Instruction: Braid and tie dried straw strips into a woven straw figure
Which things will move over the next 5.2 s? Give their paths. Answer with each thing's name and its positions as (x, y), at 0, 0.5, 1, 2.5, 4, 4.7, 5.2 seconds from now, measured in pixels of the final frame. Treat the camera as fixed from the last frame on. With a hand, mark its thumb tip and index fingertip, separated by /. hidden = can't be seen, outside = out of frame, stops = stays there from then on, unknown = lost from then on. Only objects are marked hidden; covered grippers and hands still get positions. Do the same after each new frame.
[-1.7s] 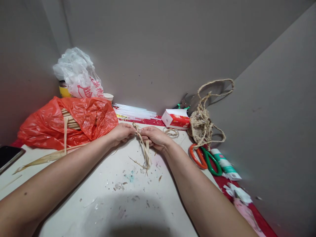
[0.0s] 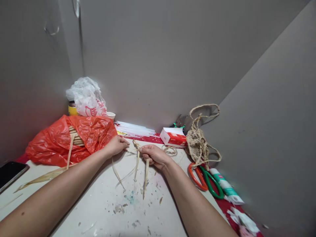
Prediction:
left hand: (130, 145)/(130, 146) (136, 142)/(136, 143) (139, 151)/(138, 150) (135, 149)/(135, 153) (144, 156)/(142, 153) (143, 154)/(142, 155) (138, 151)/(139, 157)

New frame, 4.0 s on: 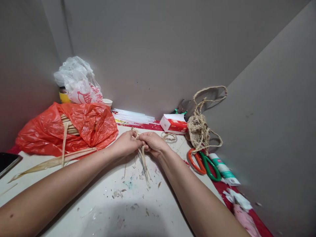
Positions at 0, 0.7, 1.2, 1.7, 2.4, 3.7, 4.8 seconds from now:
left hand: (142, 144)/(140, 140) (141, 142)/(140, 142) (136, 139)/(137, 145) (137, 142)/(134, 144) (137, 140)/(134, 143) (139, 141)/(135, 144) (138, 149)/(141, 146)
right hand: (137, 140)/(142, 141) (139, 140)/(143, 142) (138, 142)/(141, 144) (138, 144)/(141, 147) (136, 150)/(136, 155) (137, 141)/(141, 145) (135, 141)/(142, 143)

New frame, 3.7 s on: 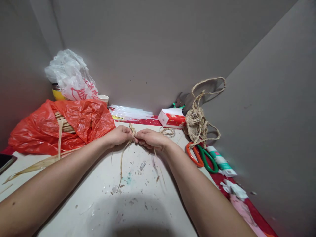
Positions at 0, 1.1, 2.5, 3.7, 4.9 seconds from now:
left hand: (136, 137)/(132, 140) (136, 145)/(138, 142) (131, 136)/(132, 141) (134, 136)/(129, 138) (130, 137)/(126, 142)
right hand: (134, 137)/(138, 141) (133, 137)/(139, 139) (133, 140)/(139, 142) (129, 139)/(136, 149) (129, 136)/(133, 143)

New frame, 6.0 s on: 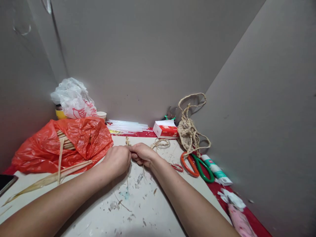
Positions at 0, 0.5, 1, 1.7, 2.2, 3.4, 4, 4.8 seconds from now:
single dried straw strip: (60, 160) (60, 160) (60, 160) (63, 170) (69, 162) (122, 202) (122, 202) (159, 186)
left hand: (129, 153)/(127, 156) (128, 162)/(129, 159) (116, 142)/(111, 147) (77, 147)/(72, 151) (80, 143)/(74, 149) (131, 149)/(130, 150) (130, 148)/(126, 151) (130, 148)/(126, 150)
right hand: (125, 148)/(133, 153) (129, 153)/(134, 154) (129, 152)/(131, 154) (128, 152)/(131, 155) (128, 151)/(130, 154) (130, 152)/(133, 156) (133, 150)/(131, 153) (153, 175)/(154, 165)

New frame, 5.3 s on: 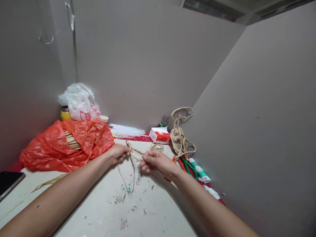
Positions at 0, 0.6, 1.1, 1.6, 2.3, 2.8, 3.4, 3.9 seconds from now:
single dried straw strip: (143, 159) (139, 166) (137, 154) (133, 156) (135, 156) (132, 153) (118, 173) (117, 174)
right hand: (142, 157)/(145, 160) (139, 166)/(142, 169) (135, 151)/(137, 152) (134, 151)/(137, 152) (135, 152)/(139, 155) (130, 155)/(132, 160) (138, 148)/(139, 156) (129, 147)/(133, 155)

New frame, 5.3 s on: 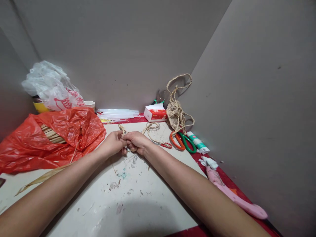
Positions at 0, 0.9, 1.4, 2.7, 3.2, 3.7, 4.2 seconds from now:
left hand: (129, 143)/(129, 140) (125, 140)/(123, 142) (124, 139)/(122, 143) (126, 139)/(123, 141) (126, 140)/(123, 143) (123, 141)/(124, 144) (123, 147)/(122, 150)
right hand: (123, 139)/(126, 139) (123, 140)/(127, 141) (126, 140)/(127, 144) (129, 134)/(130, 133) (124, 140)/(126, 145) (123, 140)/(126, 144) (122, 140)/(127, 142)

